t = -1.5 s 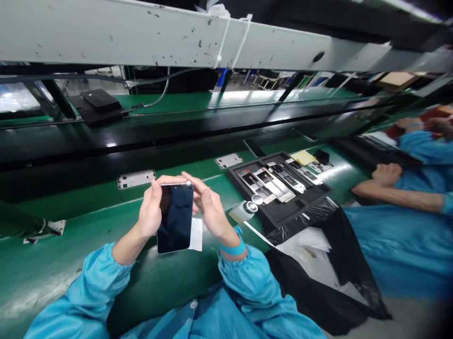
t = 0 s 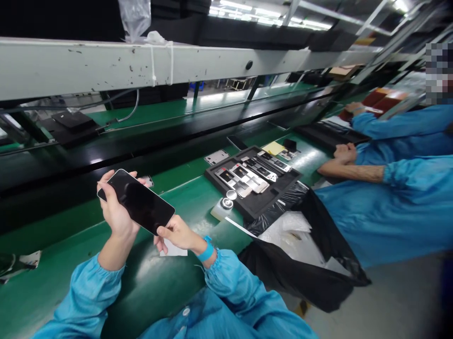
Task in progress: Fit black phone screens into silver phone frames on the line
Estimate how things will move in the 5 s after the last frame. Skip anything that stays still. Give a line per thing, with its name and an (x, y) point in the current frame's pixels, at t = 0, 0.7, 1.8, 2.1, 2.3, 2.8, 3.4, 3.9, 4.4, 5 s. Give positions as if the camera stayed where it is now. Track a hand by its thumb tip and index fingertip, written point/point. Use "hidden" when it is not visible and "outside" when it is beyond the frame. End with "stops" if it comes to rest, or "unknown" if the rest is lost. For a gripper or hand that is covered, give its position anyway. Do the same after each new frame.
silver phone frame: (137, 202) (236, 150) (210, 148) (222, 138) stops
black phone screen: (137, 202) (236, 150) (210, 148) (222, 138) stops
black-screened phone with silver rim: (237, 142) (237, 142) (243, 132) (228, 126) (206, 141) (171, 156) (169, 156) (187, 156) (186, 163) (154, 170)
silver phone frame: (217, 157) (217, 157) (217, 157) (217, 157) (217, 157) (217, 157) (226, 159) (228, 151) (231, 147) (221, 137)
left hand: (99, 175)/(114, 173) (177, 121)/(198, 129) (196, 144)/(184, 141) (213, 132)/(198, 130) (224, 131)/(213, 131) (191, 150)/(180, 148) (187, 148)/(181, 145) (197, 146)/(203, 142) (188, 176)/(201, 142) (156, 156)/(157, 153)
right hand: (156, 227)/(158, 244) (231, 181)/(219, 215) (240, 134)/(248, 129) (230, 121)/(230, 119) (211, 138)/(207, 134) (233, 139)/(243, 135) (220, 144)/(232, 137) (223, 149)/(233, 139) (226, 146)/(237, 139) (223, 139)/(230, 129)

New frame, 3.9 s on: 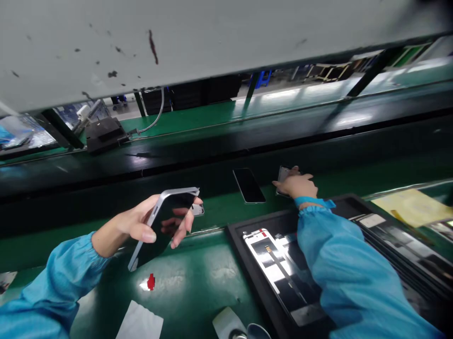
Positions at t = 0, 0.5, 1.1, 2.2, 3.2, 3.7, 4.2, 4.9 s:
black-screened phone with silver rim: (163, 227) (158, 240) (147, 206) (151, 219) stops
silver phone frame: (285, 180) (291, 176) (275, 162) (175, 277) (140, 322) outside (145, 308) (150, 310)
black phone screen: hidden hidden hidden hidden (301, 261) (198, 307) (120, 268) (117, 284)
left hand: (159, 241)/(202, 207) (138, 287)/(190, 213) (148, 193)/(155, 185) (156, 253)/(208, 286) outside outside outside/(144, 278) outside/(141, 288)
right hand: (271, 181)/(296, 168) (280, 179)/(306, 170) (269, 176)/(289, 159) outside/(181, 333) (271, 279)/(298, 285) (178, 331)/(204, 311) (113, 284)/(140, 253) (108, 294)/(135, 288)

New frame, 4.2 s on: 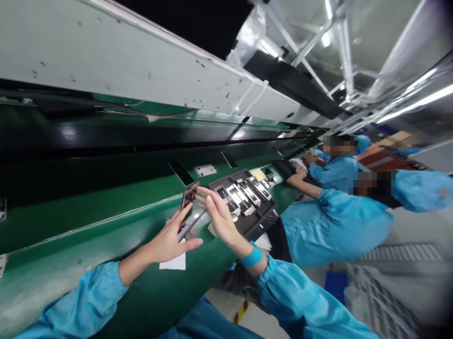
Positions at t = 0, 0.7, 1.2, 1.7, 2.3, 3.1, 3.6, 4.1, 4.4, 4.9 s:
silver phone frame: (191, 224) (194, 228) (171, 213) (187, 245) (171, 238) (161, 207) (173, 215) (165, 209) (184, 243) (205, 236)
black phone screen: (189, 198) (193, 204) (193, 197) (193, 190) (232, 211) (187, 216) (181, 204) (172, 208) (184, 243) (205, 236)
left hand: (204, 239)/(197, 203) (200, 247)/(197, 208) (158, 205)/(187, 208) (162, 236)/(209, 231) (125, 202)/(187, 196) (149, 196)/(140, 157) (173, 215)/(159, 174) (174, 205)/(163, 176) (168, 202)/(191, 204) (192, 195)/(198, 195)
right hand: (205, 196)/(196, 189) (213, 195)/(209, 199) unknown

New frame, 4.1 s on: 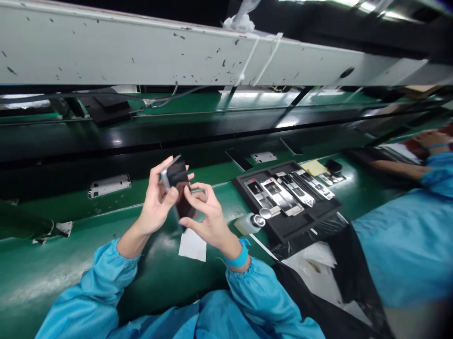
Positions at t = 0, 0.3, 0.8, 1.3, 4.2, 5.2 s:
silver phone frame: (173, 192) (187, 224) (205, 218) (214, 188) hidden (254, 158)
black phone screen: (180, 192) (187, 224) (205, 218) (214, 188) hidden (254, 158)
silver phone frame: (263, 157) (263, 157) (263, 157) (263, 157) (238, 169) (193, 251)
left hand: (175, 185)/(171, 161) (170, 182)/(199, 189) (192, 176)/(206, 180) (180, 149)/(212, 149) (241, 136)/(243, 148) (162, 233)/(223, 247)
right hand: (177, 226)/(175, 194) (212, 189)/(188, 210) (230, 203)/(207, 215) (247, 219)/(244, 240) (264, 174)/(253, 159) unknown

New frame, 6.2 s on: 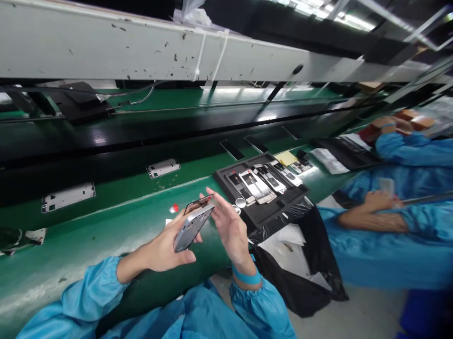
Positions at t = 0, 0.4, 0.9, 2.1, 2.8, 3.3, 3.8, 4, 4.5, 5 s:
silver phone frame: (193, 229) (195, 232) (197, 237) (121, 198) (115, 202) (105, 222) (118, 222) (115, 202) (113, 206) (117, 219)
black phone screen: (198, 203) (187, 206) (184, 207) hidden (186, 185) (192, 193) (202, 212) (174, 213) (163, 222) (157, 211)
left hand: (199, 266)/(208, 221) (199, 273)/(199, 204) (196, 261)/(197, 213) (92, 178)/(144, 173) (61, 179)/(137, 167) (59, 199)/(142, 195) (73, 212)/(147, 191) (85, 200)/(112, 159) (87, 213)/(101, 160) (101, 233)/(100, 165)
right hand: (235, 218)/(212, 195) (239, 211)/(209, 201) (204, 205)/(209, 210) unknown

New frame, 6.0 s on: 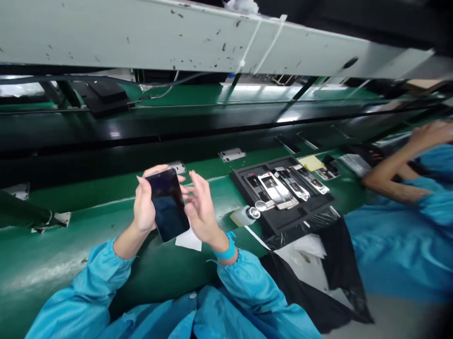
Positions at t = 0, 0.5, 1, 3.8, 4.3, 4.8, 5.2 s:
silver phone frame: (168, 204) (183, 230) (155, 194) (187, 164) hidden hidden hidden
black phone screen: (168, 204) (183, 230) (155, 194) (187, 164) hidden hidden hidden
silver phone frame: (232, 154) (232, 154) (232, 154) (240, 134) (204, 173) (184, 182) (182, 203)
left hand: (144, 173)/(167, 169) (175, 191)/(194, 194) (110, 158)/(142, 158) (233, 134)/(217, 115) (193, 143)/(184, 139) (152, 147)/(188, 151) (144, 157)/(180, 138)
right hand: (185, 204)/(177, 176) (196, 190)/(194, 214) (180, 215)/(184, 240) unknown

